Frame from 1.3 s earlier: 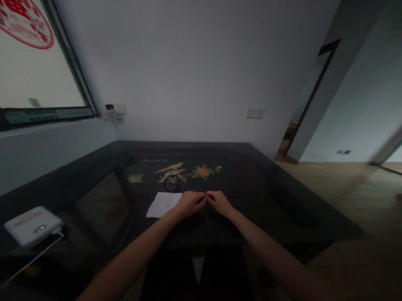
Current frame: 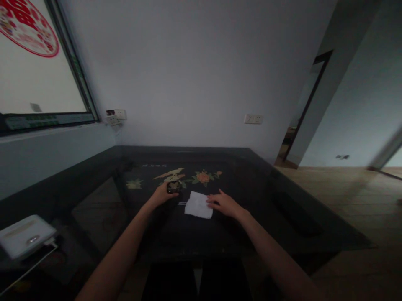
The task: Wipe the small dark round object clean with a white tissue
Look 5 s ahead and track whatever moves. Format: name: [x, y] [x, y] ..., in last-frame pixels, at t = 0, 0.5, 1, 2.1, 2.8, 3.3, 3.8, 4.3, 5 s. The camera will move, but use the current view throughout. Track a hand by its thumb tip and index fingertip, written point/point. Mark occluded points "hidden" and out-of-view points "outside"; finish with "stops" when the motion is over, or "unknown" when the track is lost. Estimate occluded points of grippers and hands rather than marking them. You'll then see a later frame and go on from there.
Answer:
small dark round object: [173, 188] [195, 197] [196, 198] [195, 186] [190, 187] [193, 182] [195, 182] stops
white tissue: [199, 205] [218, 198] [217, 199] [209, 181] [200, 187] [198, 194] stops
left hand: [178, 194]/[173, 184] [196, 206]/[194, 188] [198, 210]/[195, 189] [202, 193]/[191, 178] [189, 180]/[189, 176] [193, 183]/[190, 174] stops
right hand: [208, 205]/[205, 203] [221, 193]/[222, 188] [219, 196]/[227, 190] [213, 182]/[209, 180] [210, 195]/[199, 184] [200, 199]/[192, 188] [196, 197]/[192, 186] [198, 194]/[191, 188] [194, 198]/[192, 187]

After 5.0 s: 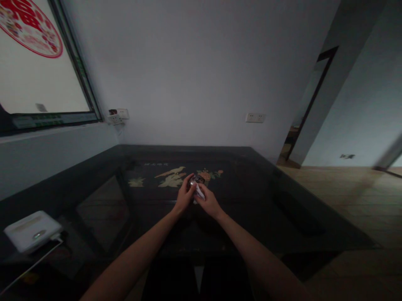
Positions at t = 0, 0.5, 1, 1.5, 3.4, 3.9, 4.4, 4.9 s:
left hand: [195, 183]/[193, 175] [193, 181]/[193, 177] [194, 181]/[194, 177] [192, 180]/[192, 177] [195, 180]/[197, 178] [197, 182]/[197, 179] [192, 178]/[193, 179] [201, 185]/[200, 180]
right hand: [195, 196]/[193, 186] [199, 198]/[192, 190] [199, 199]/[193, 191] [196, 202]/[190, 189] [201, 193]/[197, 188] [201, 192]/[195, 186] [200, 192]/[191, 189] [202, 190]/[198, 188]

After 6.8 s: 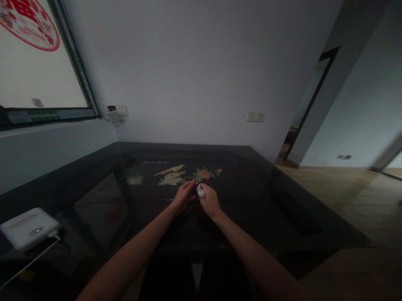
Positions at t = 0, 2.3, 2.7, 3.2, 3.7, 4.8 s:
right hand: [200, 193]/[195, 189] [200, 189]/[195, 185] [199, 195]/[192, 185] [198, 193]/[192, 181] [200, 193]/[192, 190] [200, 196]/[196, 193]

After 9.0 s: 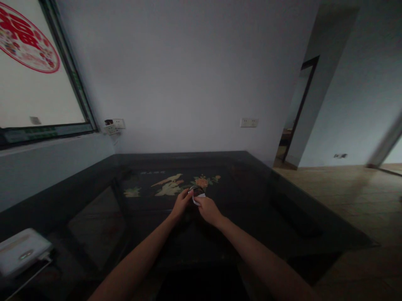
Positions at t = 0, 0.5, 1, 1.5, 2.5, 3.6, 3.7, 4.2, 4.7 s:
right hand: [199, 205]/[192, 204] [197, 204]/[193, 201] [196, 203]/[193, 200] [197, 204]/[192, 200] [197, 204]/[192, 201] [197, 203]/[194, 200] [197, 203]/[194, 199] [197, 201]/[191, 194] [198, 204]/[193, 202]

